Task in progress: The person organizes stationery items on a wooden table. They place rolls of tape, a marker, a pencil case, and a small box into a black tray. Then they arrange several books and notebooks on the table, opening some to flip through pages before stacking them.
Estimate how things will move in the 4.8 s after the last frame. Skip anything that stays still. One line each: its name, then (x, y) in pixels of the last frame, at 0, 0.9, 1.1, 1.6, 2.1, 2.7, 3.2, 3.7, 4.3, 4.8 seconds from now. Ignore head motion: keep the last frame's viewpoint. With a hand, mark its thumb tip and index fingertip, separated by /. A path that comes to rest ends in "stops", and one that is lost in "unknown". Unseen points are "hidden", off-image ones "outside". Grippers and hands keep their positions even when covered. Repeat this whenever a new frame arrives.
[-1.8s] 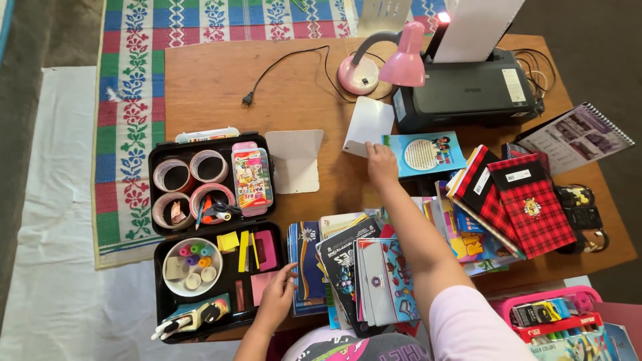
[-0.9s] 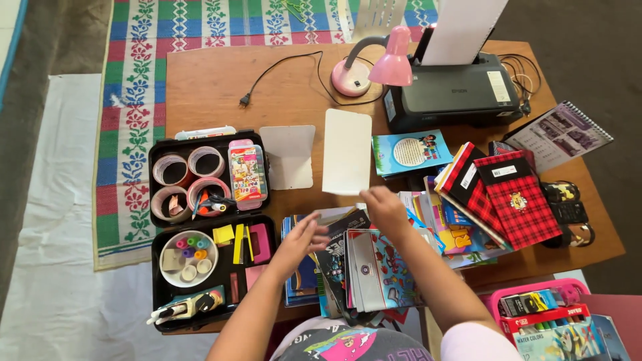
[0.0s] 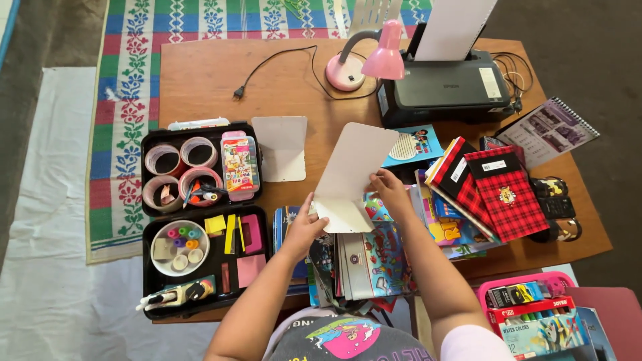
white metal bookend: (351, 175) (336, 147) (336, 147) (335, 147) (335, 148) (335, 144) (337, 137) stops
colorful notebook with red and white back: (373, 263) (373, 263) (373, 263) (373, 263) (373, 263) (373, 263) (373, 263) (372, 253) (349, 271) (314, 214)
left hand: (326, 219)/(309, 195) (293, 228)/(291, 215) (291, 228)/(290, 216) (296, 235)/(299, 224) (295, 238)/(299, 228) (295, 240)/(300, 230) (309, 255)/(313, 243) (331, 273)/(333, 255) (321, 278)/(317, 252) (301, 246)/(276, 211)
right hand: (372, 175)/(370, 170) (355, 135)/(352, 140) (356, 135)/(353, 141) (341, 177)/(329, 168) (347, 180)/(330, 165) (357, 180)/(331, 161) (344, 166)/(340, 154) (349, 295)/(360, 261) (308, 307)/(308, 294) (349, 239)/(340, 231)

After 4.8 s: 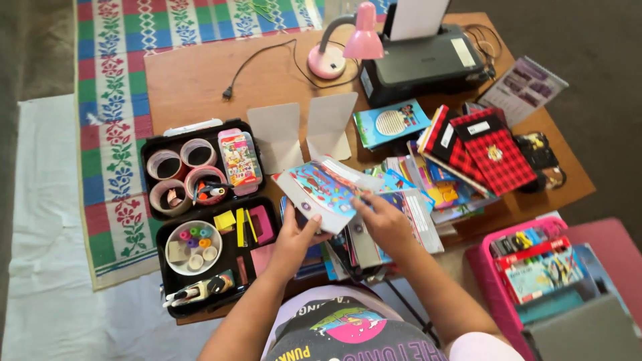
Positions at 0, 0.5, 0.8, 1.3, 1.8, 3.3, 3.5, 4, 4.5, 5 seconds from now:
white metal bookend: (330, 126) (330, 126) (330, 126) (330, 126) (332, 120) (342, 111) stops
colorful notebook with red and white back: (323, 194) (315, 134) (291, 135) (283, 127) (283, 126) (278, 118) (277, 123) (278, 127) (283, 137) (286, 140)
left hand: (319, 217)/(290, 192) (293, 220)/(287, 206) (292, 220)/(288, 209) (288, 224)/(286, 215) (291, 221)/(291, 213) (302, 211)/(303, 205) (299, 215)/(299, 207) (281, 227)/(282, 218) stops
right hand: (361, 208)/(351, 201) (342, 129)/(341, 132) (315, 132)/(317, 131) (309, 126)/(308, 129) (329, 138)/(323, 138) (293, 103)/(283, 90) (290, 106)/(276, 95) (291, 107)/(280, 106) (300, 118)/(287, 117) (303, 123)/(288, 120)

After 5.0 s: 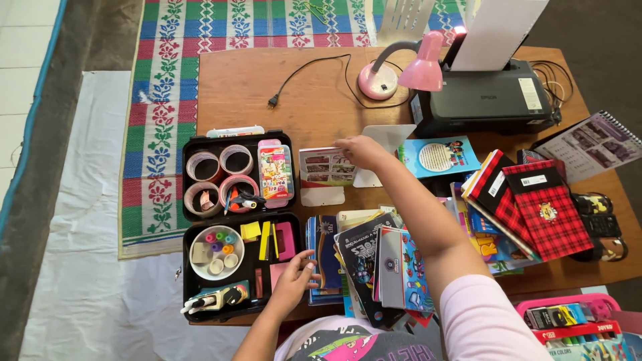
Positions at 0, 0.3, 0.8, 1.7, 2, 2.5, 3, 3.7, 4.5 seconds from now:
white metal bookend: (386, 142) (391, 142) (386, 143) (378, 170) (378, 171) (384, 170) stops
colorful notebook with blue picture back: (403, 270) (403, 270) (403, 270) (403, 270) (403, 270) (403, 270) (403, 270) (398, 275) (331, 182)
left hand: (312, 264)/(314, 252) (310, 266)/(312, 253) (311, 266)/(313, 253) (316, 270)/(317, 257) (324, 273)/(324, 261) (324, 278)/(323, 266) (357, 280)/(357, 263) (354, 275)/(350, 237) (303, 175)/(304, 170)
right hand: (348, 151)/(333, 145) (351, 153)/(350, 136) (358, 152)/(357, 146) (397, 148)/(386, 139) (390, 146)/(381, 131) (358, 146)/(354, 145) (392, 211)/(392, 201) (390, 304)/(379, 289) (358, 172)/(361, 167)

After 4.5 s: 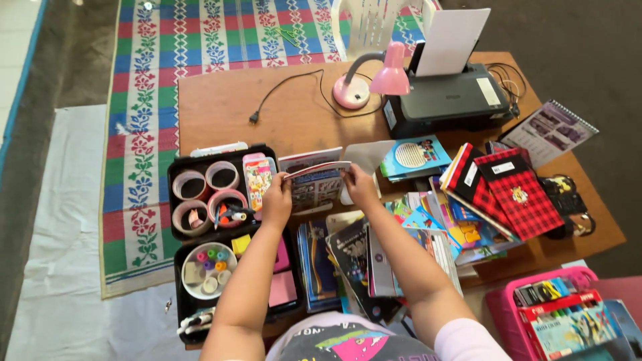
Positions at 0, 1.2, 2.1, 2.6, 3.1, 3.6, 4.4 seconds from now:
colorful notebook with blue picture back: (316, 186) (313, 175) (312, 171) (312, 171) (312, 171) (312, 171) hidden
colorful notebook with white picture back: (406, 261) (406, 261) (411, 259) (375, 244) (333, 189) (314, 182) (310, 177)
left hand: (289, 181)/(289, 176) (282, 166)/(279, 158) (347, 262)/(353, 252) (351, 253)/(341, 226) (301, 195)/(296, 189) (284, 184)/(281, 182) (284, 178)/(276, 163)
right hand: (341, 173)/(344, 169) (336, 166)/(340, 160) (380, 301)/(379, 263) (383, 268)/(378, 260) (360, 193)/(363, 185) (337, 182)/(344, 182) (335, 178)/(342, 169)

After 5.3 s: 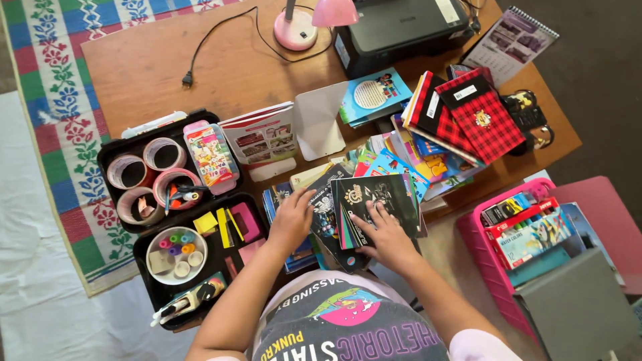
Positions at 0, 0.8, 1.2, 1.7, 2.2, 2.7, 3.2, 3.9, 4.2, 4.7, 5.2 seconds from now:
black notebooks: (376, 209) (294, 167) (269, 151) (262, 145) (261, 145) (258, 140) stops
light blue children's book: (397, 170) (397, 170) (397, 170) (397, 170) (397, 170) (397, 170) (385, 192) (370, 200) (358, 161) (330, 100) (320, 93)
left hand: (312, 207)/(315, 190) (266, 174)/(265, 172) (238, 159)/(235, 155) (234, 154)/(226, 147) (233, 154)/(221, 138) (252, 174)/(239, 153) (351, 211)/(350, 191) (335, 210)/(337, 188) (311, 171)/(311, 156) (295, 191)/(296, 177) (291, 192)/(292, 181)
right hand: (358, 251)/(352, 217) (329, 162)/(328, 151) (300, 148)/(305, 146) (290, 139)/(297, 135) (290, 137)/(294, 126) (316, 184)/(312, 168) (394, 205)/(406, 190) (397, 220)/(380, 202) (377, 176)/(377, 167) (346, 112)/(343, 108) (334, 100)/(336, 99)

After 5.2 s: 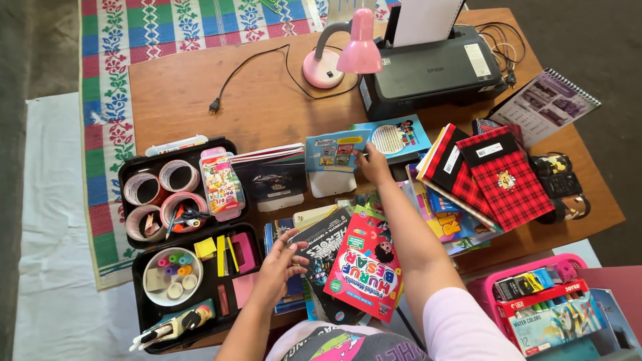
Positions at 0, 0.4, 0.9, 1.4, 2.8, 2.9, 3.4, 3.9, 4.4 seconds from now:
red children's book: (368, 264) (368, 264) (368, 264) (377, 266) (347, 166) (344, 163) (340, 155) (334, 152) (334, 153)
left hand: (294, 245)/(297, 231) (297, 246)/(299, 232) (317, 262)/(319, 243) (347, 284)/(351, 258) (297, 252)/(303, 237) (296, 255)/(303, 240) (299, 255)/(306, 244) stops
right hand: (354, 150)/(356, 149) (354, 148)/(353, 145) (371, 171)/(371, 164) (386, 275)/(397, 257) (366, 176)/(367, 173) (363, 173)/(362, 169) (357, 158)/(360, 154) (355, 152)/(356, 148) (359, 155)/(366, 142)

